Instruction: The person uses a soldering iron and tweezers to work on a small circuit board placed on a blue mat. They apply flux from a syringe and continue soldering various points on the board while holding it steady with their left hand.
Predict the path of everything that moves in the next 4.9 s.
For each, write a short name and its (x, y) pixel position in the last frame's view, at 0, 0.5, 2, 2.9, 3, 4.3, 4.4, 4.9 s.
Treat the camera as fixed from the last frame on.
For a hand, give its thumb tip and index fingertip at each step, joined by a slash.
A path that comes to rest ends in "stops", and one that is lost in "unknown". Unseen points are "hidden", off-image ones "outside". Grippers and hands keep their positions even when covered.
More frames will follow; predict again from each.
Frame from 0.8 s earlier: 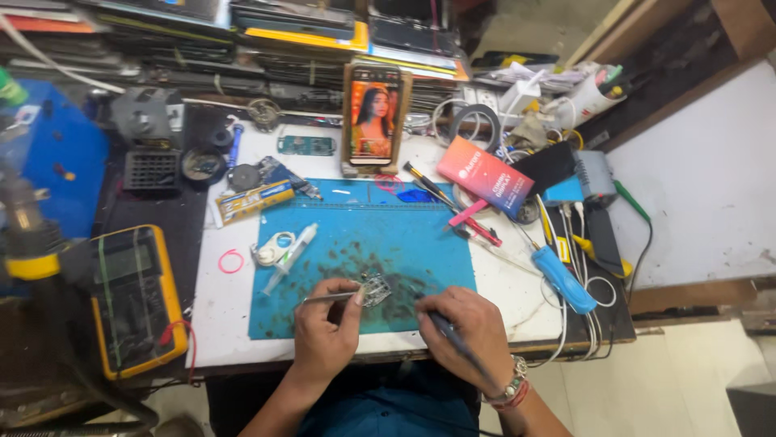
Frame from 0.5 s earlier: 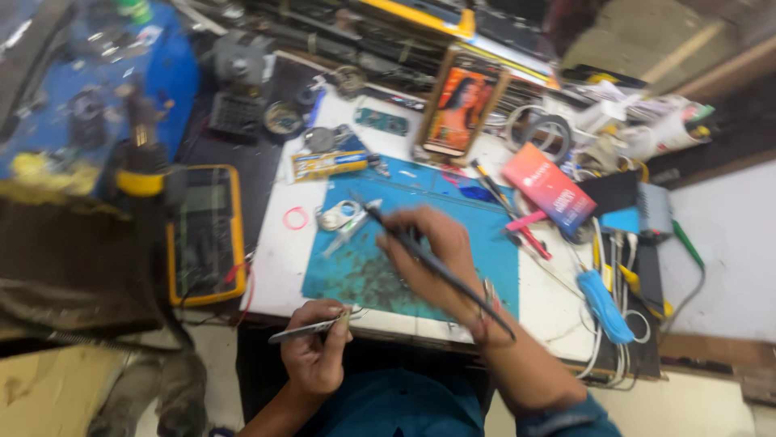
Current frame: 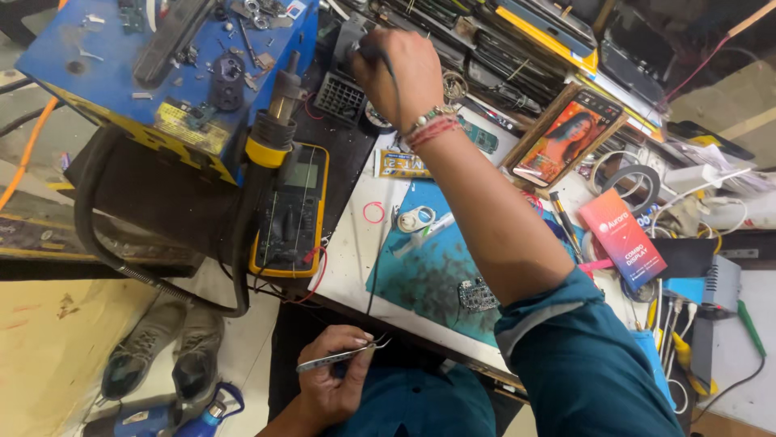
dark-handled soldering iron: (369, 51) hidden hidden hidden hidden (440, 72) stops
metal tweezers: (341, 356) (358, 349) (437, 275) (509, 334) (538, 322) (517, 300) stops
left hand: (366, 349)/(358, 343) (383, 345)/(375, 335) (462, 284)/(453, 275) (501, 362)/(496, 299) (496, 334)/(489, 280) (481, 307)/(476, 281) stops

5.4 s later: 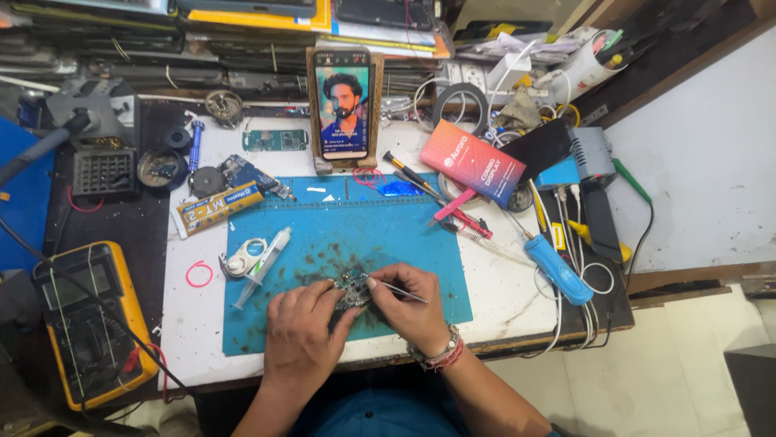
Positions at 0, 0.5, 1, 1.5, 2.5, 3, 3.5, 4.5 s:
left hand: (355, 314)/(340, 291) (357, 315)/(340, 292) (353, 318)/(337, 298) (350, 318)/(335, 296) (347, 315)/(331, 294) (346, 314)/(331, 294) (345, 316)/(330, 295) (342, 322)/(326, 301)
right hand: (372, 282)/(372, 280) (374, 282)/(374, 280) (518, 311)/(519, 294) (373, 291)/(374, 280) (374, 287)/(374, 282) (377, 291)/(379, 289) (376, 291)/(378, 290) unknown

